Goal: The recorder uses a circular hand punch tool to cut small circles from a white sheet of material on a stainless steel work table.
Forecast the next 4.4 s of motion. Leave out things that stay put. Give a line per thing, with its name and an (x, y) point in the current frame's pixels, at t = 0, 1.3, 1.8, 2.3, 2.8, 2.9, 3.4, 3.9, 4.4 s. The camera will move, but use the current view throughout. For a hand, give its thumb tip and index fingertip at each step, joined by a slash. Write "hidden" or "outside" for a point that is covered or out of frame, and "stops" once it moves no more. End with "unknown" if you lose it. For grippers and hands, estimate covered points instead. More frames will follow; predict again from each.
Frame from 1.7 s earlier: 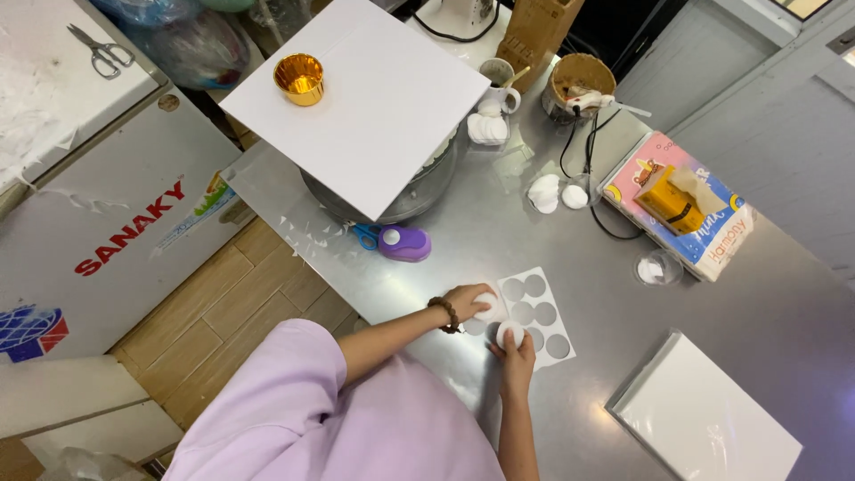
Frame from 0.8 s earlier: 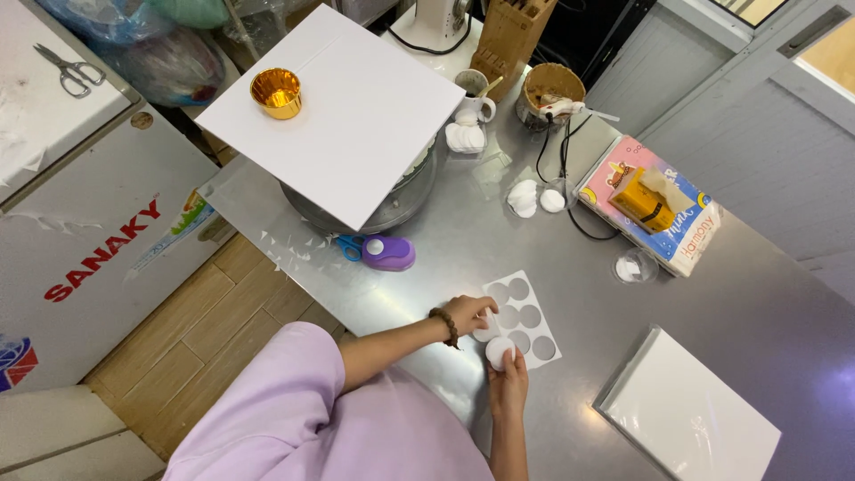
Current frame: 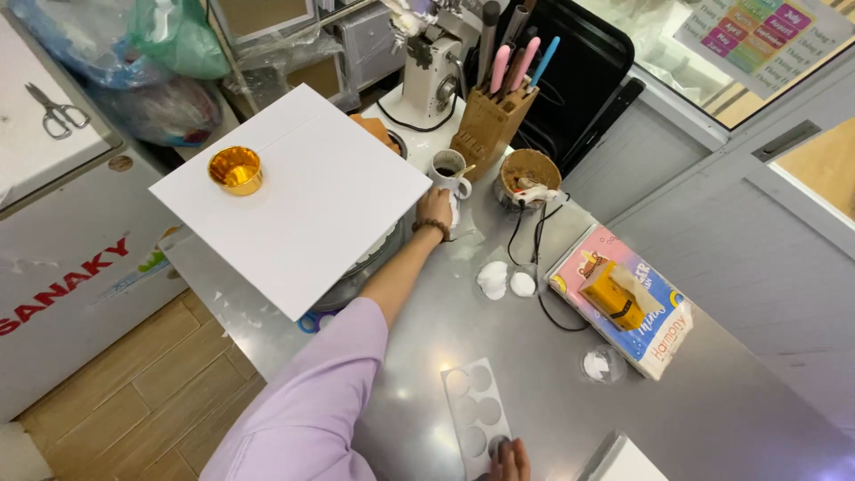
white scrap sheet full of holes: (477, 414) outside (542, 276) hidden hidden hidden hidden hidden hidden
stack of white paper circles: (450, 210) hidden hidden hidden (451, 270) stops
left hand: (445, 199)/(448, 190) outside (540, 265)/(530, 265) outside outside outside outside outside outside

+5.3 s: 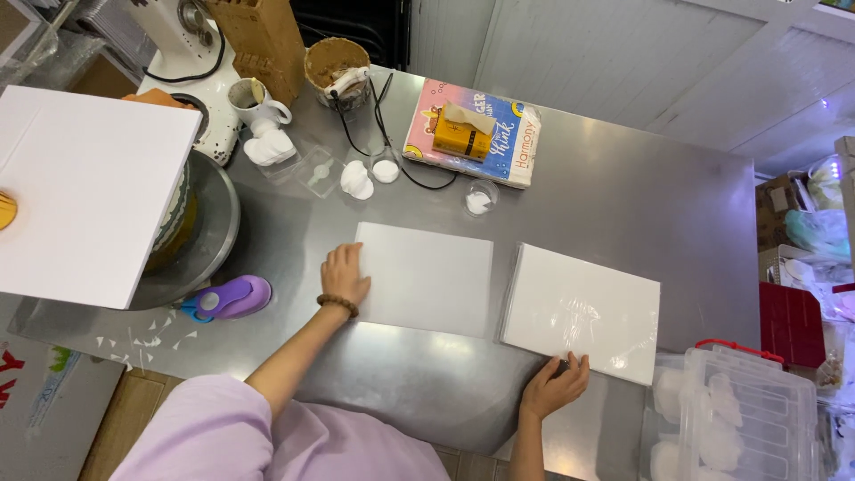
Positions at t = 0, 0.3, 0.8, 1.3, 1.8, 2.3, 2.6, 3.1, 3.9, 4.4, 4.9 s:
thin white sheet: (422, 278) (401, 273) (401, 273) (401, 273) hidden hidden hidden hidden hidden hidden hidden
thin white sheet: hidden hidden (514, 297) (502, 290) (429, 278) (410, 309) (379, 277) (402, 313) (391, 305) (389, 312) (375, 299)
left hand: (366, 276)/(358, 244) (501, 297)/(492, 287) (529, 302)/(507, 295) (470, 281)/(460, 279) (368, 270)/(344, 253) (359, 278)/(358, 264) (303, 287)/(263, 230) (338, 302)/(330, 292) (322, 298)/(315, 284) (314, 304)/(313, 295) (320, 308)/(315, 297)
right hand: (557, 358)/(571, 354) (556, 360)/(570, 356) (556, 360)/(570, 356) (554, 357)/(568, 355) (543, 351)/(559, 351) (404, 273)/(431, 220) (414, 276)/(418, 268) (423, 318)/(427, 306) (425, 313)/(429, 303) (408, 325)/(407, 318) (400, 322)/(399, 319)

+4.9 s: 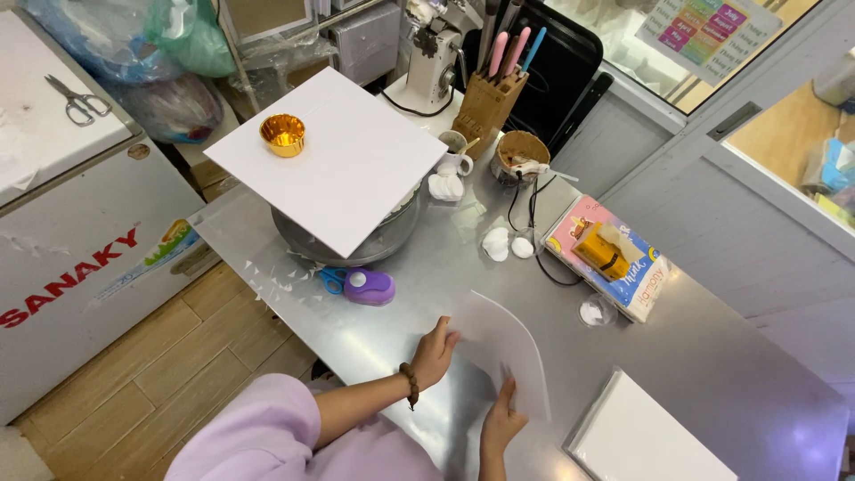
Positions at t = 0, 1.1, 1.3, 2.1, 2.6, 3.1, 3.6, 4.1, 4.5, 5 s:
purple circle punch: (369, 286) (447, 323) (450, 324) (456, 320) (454, 319) (454, 331) (454, 331) (454, 329) (455, 328) (461, 323)
thin white sheet: (500, 350) (474, 397) (452, 402) (454, 412) (454, 413) (462, 391) (462, 396) (460, 397) (477, 400) (482, 400)
left hand: (457, 333)/(453, 322) (464, 304)/(458, 290) (461, 292)/(453, 286) (459, 287)/(452, 298) (453, 285)/(450, 297) (457, 299)/(456, 284) (454, 297)/(454, 285) (452, 295)/(454, 287) (465, 299)/(459, 283) (496, 320)/(502, 298)
right hand: (511, 382)/(504, 378) (497, 399)/(497, 401) (477, 399)/(478, 403) (478, 407)/(475, 414) (476, 408)/(475, 411) (485, 393)/(484, 394) (484, 396)/(483, 399) (484, 396)/(483, 401) (500, 394)/(499, 398) (499, 376)/(498, 376)

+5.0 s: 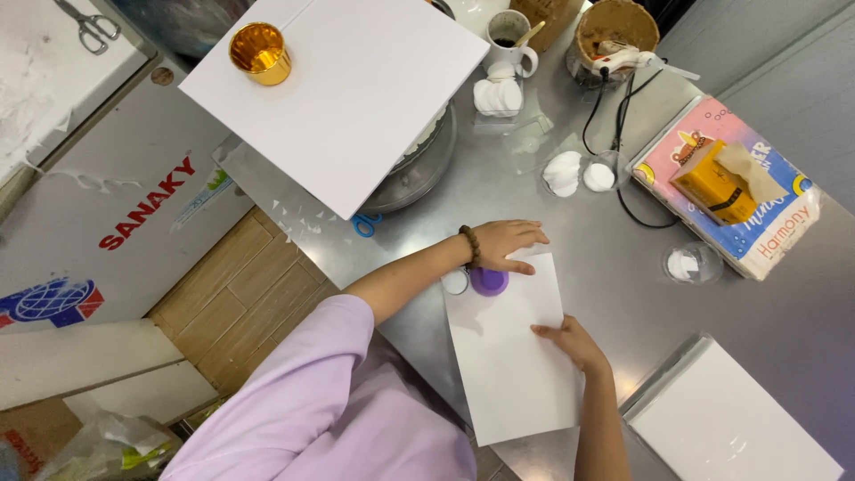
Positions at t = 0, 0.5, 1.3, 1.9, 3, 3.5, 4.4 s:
thin white sheet: (513, 350) (510, 342) (511, 339) (508, 339) (491, 344) stops
left hand: (532, 274)/(544, 243) (527, 265)/(541, 242) stops
right hand: (534, 329)/(535, 325) (530, 323)/(532, 322) (531, 320)/(534, 319) (527, 320)/(529, 319) (510, 322)/(512, 320) (507, 325)/(511, 323) (503, 321)/(505, 318)

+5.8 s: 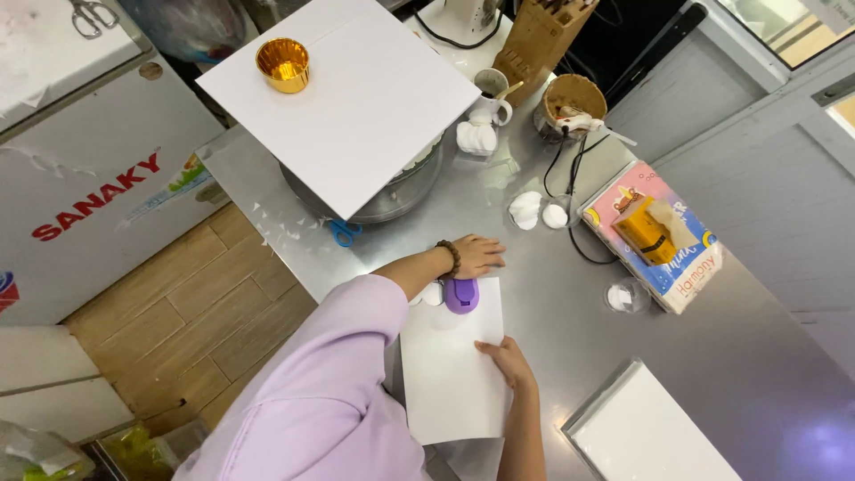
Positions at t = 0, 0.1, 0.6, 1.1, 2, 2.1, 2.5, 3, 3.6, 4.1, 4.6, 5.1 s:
purple circle punch: (461, 291) (462, 291) (460, 295) (460, 296) (462, 294) (462, 294) (466, 288) (456, 272) (450, 308) (459, 319) stops
thin white sheet: (454, 361) (455, 362) (437, 368) (436, 368) (433, 371) (433, 370) (438, 362) (493, 393) (508, 379) (511, 381) (519, 379) (521, 379)
left hand: (489, 271)/(502, 264) (492, 272)/(507, 261) (502, 283)/(512, 261) (500, 285)/(510, 263) (496, 273)/(506, 269) (494, 272)/(505, 271) (497, 269)/(515, 254) (461, 235)/(462, 226) (464, 271)/(456, 266) (481, 289)/(471, 275) stops
right hand: (477, 343)/(475, 340) (477, 344)/(475, 343) (456, 349)/(457, 349) (454, 348)/(462, 351) (454, 346)/(467, 351) (454, 346)/(456, 346) (459, 344)/(457, 343) (520, 395)/(516, 393) (534, 393)/(535, 394) (536, 392)/(537, 395) (539, 392)/(574, 402) (553, 401)/(576, 402)

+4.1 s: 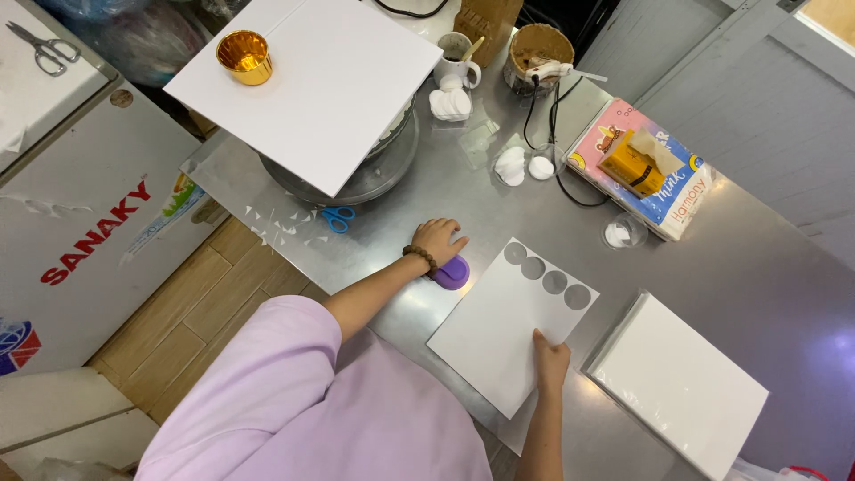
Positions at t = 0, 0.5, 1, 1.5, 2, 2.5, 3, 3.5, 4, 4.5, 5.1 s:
purple circle punch: (450, 271) (453, 268) (452, 267) (450, 271) (453, 265) (445, 247) (433, 232) (414, 226) stops
white paper circle: hidden hidden hidden hidden hidden hidden hidden hidden (453, 249) (464, 232) (464, 232)
left hand: (467, 240)/(457, 229) (466, 236)/(456, 231) (468, 235)/(457, 232) (465, 240)/(454, 230) (456, 285)/(463, 253) (454, 246)/(450, 226) (443, 227)/(435, 212) (449, 268)/(459, 266) (447, 256)/(457, 247) (461, 263)/(466, 263) (448, 271)/(447, 266)
right hand: (537, 331)/(540, 335) (539, 329)/(574, 333) (553, 334)/(576, 332) (527, 326)/(544, 310) (561, 369)/(577, 361) stops

